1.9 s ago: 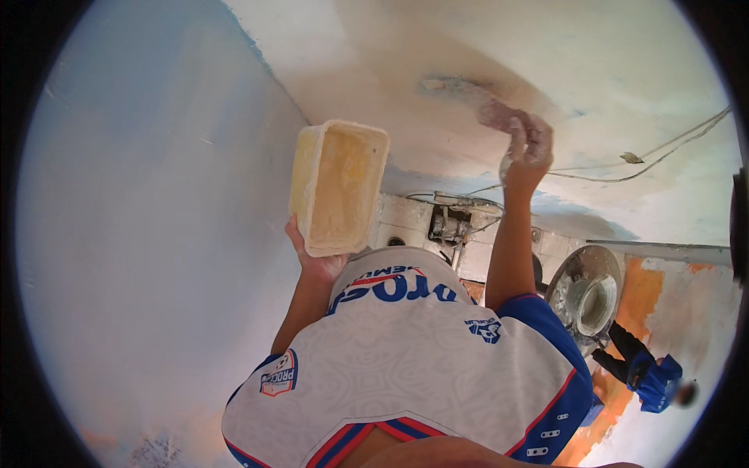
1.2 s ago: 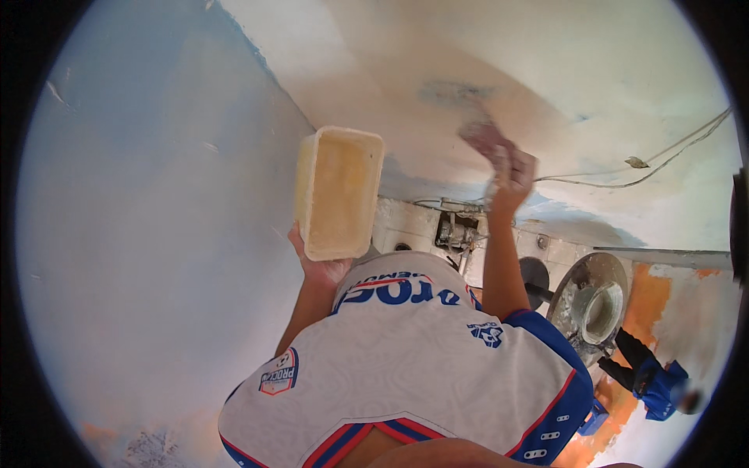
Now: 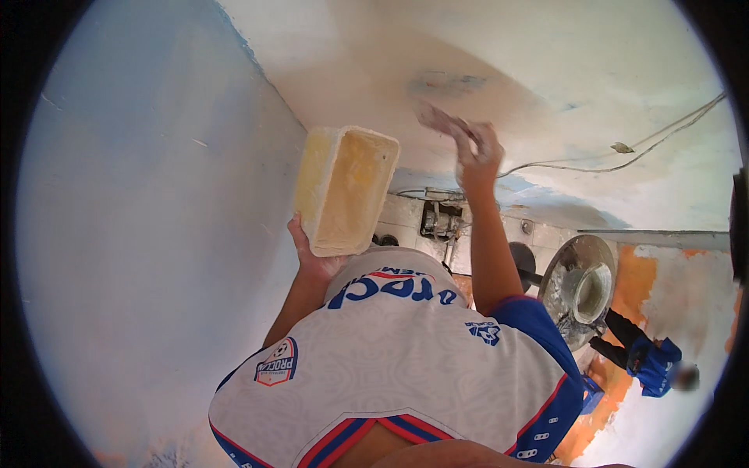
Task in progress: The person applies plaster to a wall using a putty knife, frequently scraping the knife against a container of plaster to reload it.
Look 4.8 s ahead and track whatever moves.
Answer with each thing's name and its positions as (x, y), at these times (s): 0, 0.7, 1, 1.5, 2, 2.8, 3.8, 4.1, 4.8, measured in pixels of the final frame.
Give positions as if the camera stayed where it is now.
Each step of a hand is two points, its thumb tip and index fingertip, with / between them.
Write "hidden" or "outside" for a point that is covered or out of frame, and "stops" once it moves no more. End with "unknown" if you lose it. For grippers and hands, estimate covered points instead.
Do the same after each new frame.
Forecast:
yellow plastic tub: (345, 191) (343, 197) (339, 187) (331, 188) (333, 190) (443, 179) (468, 179) (462, 171) (455, 155)
red putty knife: (442, 121) (519, 140) (518, 119) (497, 143) (490, 141) (529, 198) (503, 200) (509, 190) (490, 180)
left hand: (293, 211)/(330, 190) (293, 207)/(326, 192) (289, 201)/(322, 187) (280, 206)/(312, 189) (286, 203)/(316, 191) (388, 208)/(417, 187) (427, 212)/(453, 186) (424, 203)/(448, 181) (409, 172)/(443, 167)
right hand: (463, 127)/(473, 130) (531, 149)/(538, 155) (520, 128)/(527, 135) (505, 145)/(514, 154) (505, 154)/(513, 158) (541, 236)/(547, 230) (521, 230)/(522, 229) (525, 221)/(528, 218) (507, 206)/(508, 208)

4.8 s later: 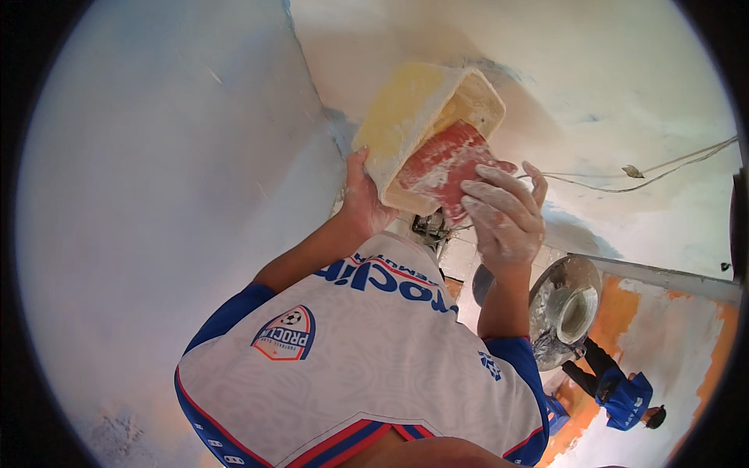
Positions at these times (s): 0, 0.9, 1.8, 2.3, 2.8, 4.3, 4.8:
yellow plastic tub: (424, 131) (301, 165) (293, 156) (300, 159) (295, 173) (315, 179) (314, 169)
red putty knife: (451, 168) (458, 89) (498, 126) (451, 82) (524, 119) (509, 116) (464, 83)
left hand: (361, 143)/(409, 143) (256, 175)/(290, 160) (257, 168)/(289, 152) (267, 169)/(295, 161) (264, 181)/(289, 172) (274, 189)/(298, 177) (271, 179)/(302, 171)
right hand: (469, 208)/(467, 210) (490, 109)/(501, 103) (508, 118)/(516, 113) (485, 100)/(492, 98) (533, 129)/(538, 126) (539, 131)/(549, 128) (497, 101)/(503, 97)

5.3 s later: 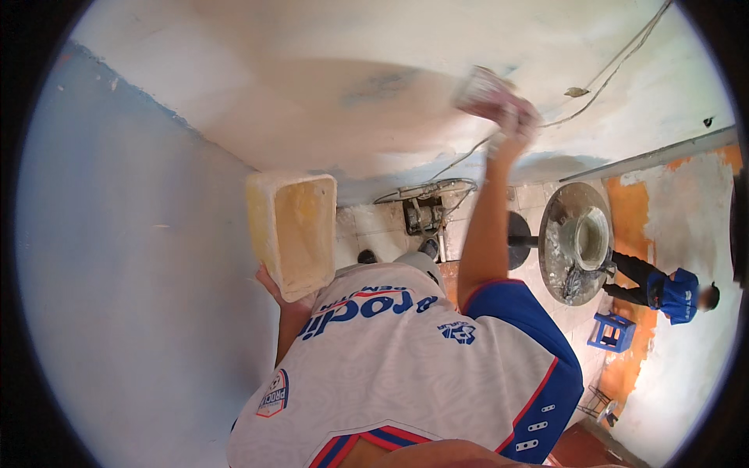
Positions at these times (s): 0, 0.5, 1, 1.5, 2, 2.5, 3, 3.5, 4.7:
yellow plastic tub: (293, 233) (291, 241) (287, 244) (290, 243) (301, 245) (338, 236) (412, 191) (451, 191) (335, 215)
red putty knife: (486, 96) (494, 110) (443, 101) (363, 101) (412, 96) (430, 85) (549, 159) (492, 198) (397, 198)
left hand: (259, 261)/(279, 238) (258, 269)/(278, 244) (255, 271)/(276, 245) (255, 275)/(275, 248) (266, 281)/(286, 254) (305, 273)/(325, 240) (374, 239)/(396, 202) (418, 233)/(431, 201) (295, 258)/(321, 227)
right hand: (501, 103)/(505, 100) (508, 116)/(507, 113) (468, 108)/(471, 101) (408, 100)/(415, 91) (438, 100)/(442, 94) (446, 95)/(454, 86) (556, 170)/(563, 163) (518, 222)/(513, 221) (437, 209)/(442, 205)

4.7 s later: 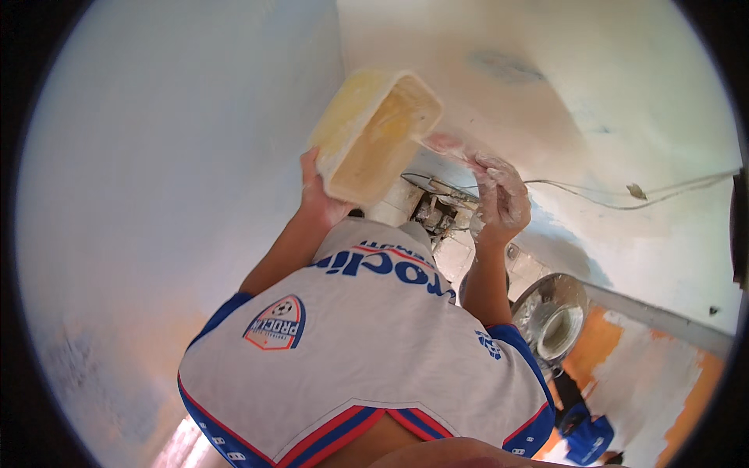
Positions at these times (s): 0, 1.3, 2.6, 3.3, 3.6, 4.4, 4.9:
yellow plastic tub: (374, 136) (337, 145) (317, 139) (294, 146) (293, 150) (293, 150) (287, 140)
red putty knife: (447, 146) (506, 103) (478, 78) (439, 65) (463, 100) (453, 91) (500, 86)
left hand: (314, 146)/(354, 138) (288, 150)/(326, 144) (264, 145)/(300, 138) (242, 152)/(279, 142) (240, 158)/(275, 148) (243, 156)/(279, 147) (238, 150)/(273, 140)
right hand: (475, 180)/(482, 178) (516, 118)/(524, 118) (500, 100)/(511, 100) (476, 87)/(490, 88) (486, 106)/(497, 106) (489, 104)/(494, 104) (514, 103)/(527, 107)

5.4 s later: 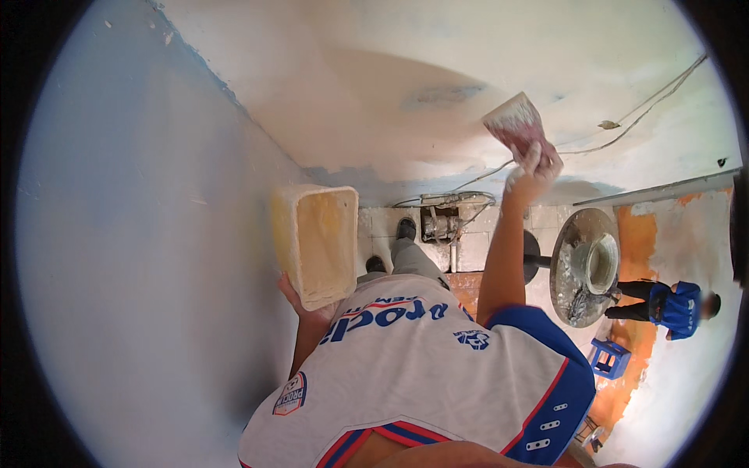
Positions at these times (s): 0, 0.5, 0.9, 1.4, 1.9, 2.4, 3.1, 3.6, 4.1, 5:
yellow plastic tub: (317, 245) (324, 243) (328, 247) (333, 252) (362, 239) (503, 210) (527, 246) (529, 244) (537, 242) (497, 249)
red putty knife: (516, 124) (470, 139) (490, 137) (459, 127) (549, 158) (594, 235) (603, 247) (573, 279) (583, 256) (584, 235)
left hand: (281, 267)/(304, 243) (287, 268)/(310, 246) (290, 272)/(315, 249) (293, 280)/(319, 254) (323, 268)/(348, 240) (457, 240)/(482, 210) (492, 282)/(508, 250) (507, 279)/(509, 254) (519, 273)/(517, 250) (478, 287)/(485, 256)
right hand: (523, 136)/(529, 132) (495, 138)/(498, 134) (508, 139)/(515, 136) (488, 130)/(493, 125) (561, 186)/(565, 185) (615, 238)/(615, 233) (618, 257)/(619, 248) (571, 296)/(571, 296) (576, 278)/(573, 273) (581, 249)/(582, 252)

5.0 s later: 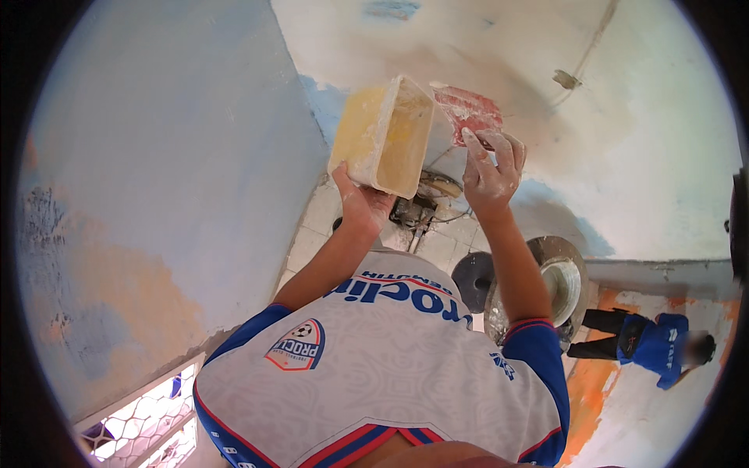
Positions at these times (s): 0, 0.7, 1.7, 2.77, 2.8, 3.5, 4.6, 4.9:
yellow plastic tub: (383, 136) (317, 121) (301, 107) (298, 104) (299, 103) (285, 99) (287, 97) (281, 94)
red putty knife: (468, 113) (392, 45) (423, 64) (425, 55) (411, 57) (406, 63) (430, 55) (462, 60)
left hand: (343, 158)/(373, 146) (279, 136)/(306, 125) (263, 111)/(289, 106) (259, 108)/(285, 105) (260, 107)/(286, 104) (249, 104)/(276, 100) (251, 104)/(276, 98) (246, 100)/(273, 94)
right hand: (473, 146)/(463, 133) (408, 49)/(412, 45) (432, 68)/(437, 66) (439, 56)/(439, 53) (429, 56)/(431, 53) (458, 67)/(464, 66) (455, 58)/(460, 55) (464, 67)/(470, 65)

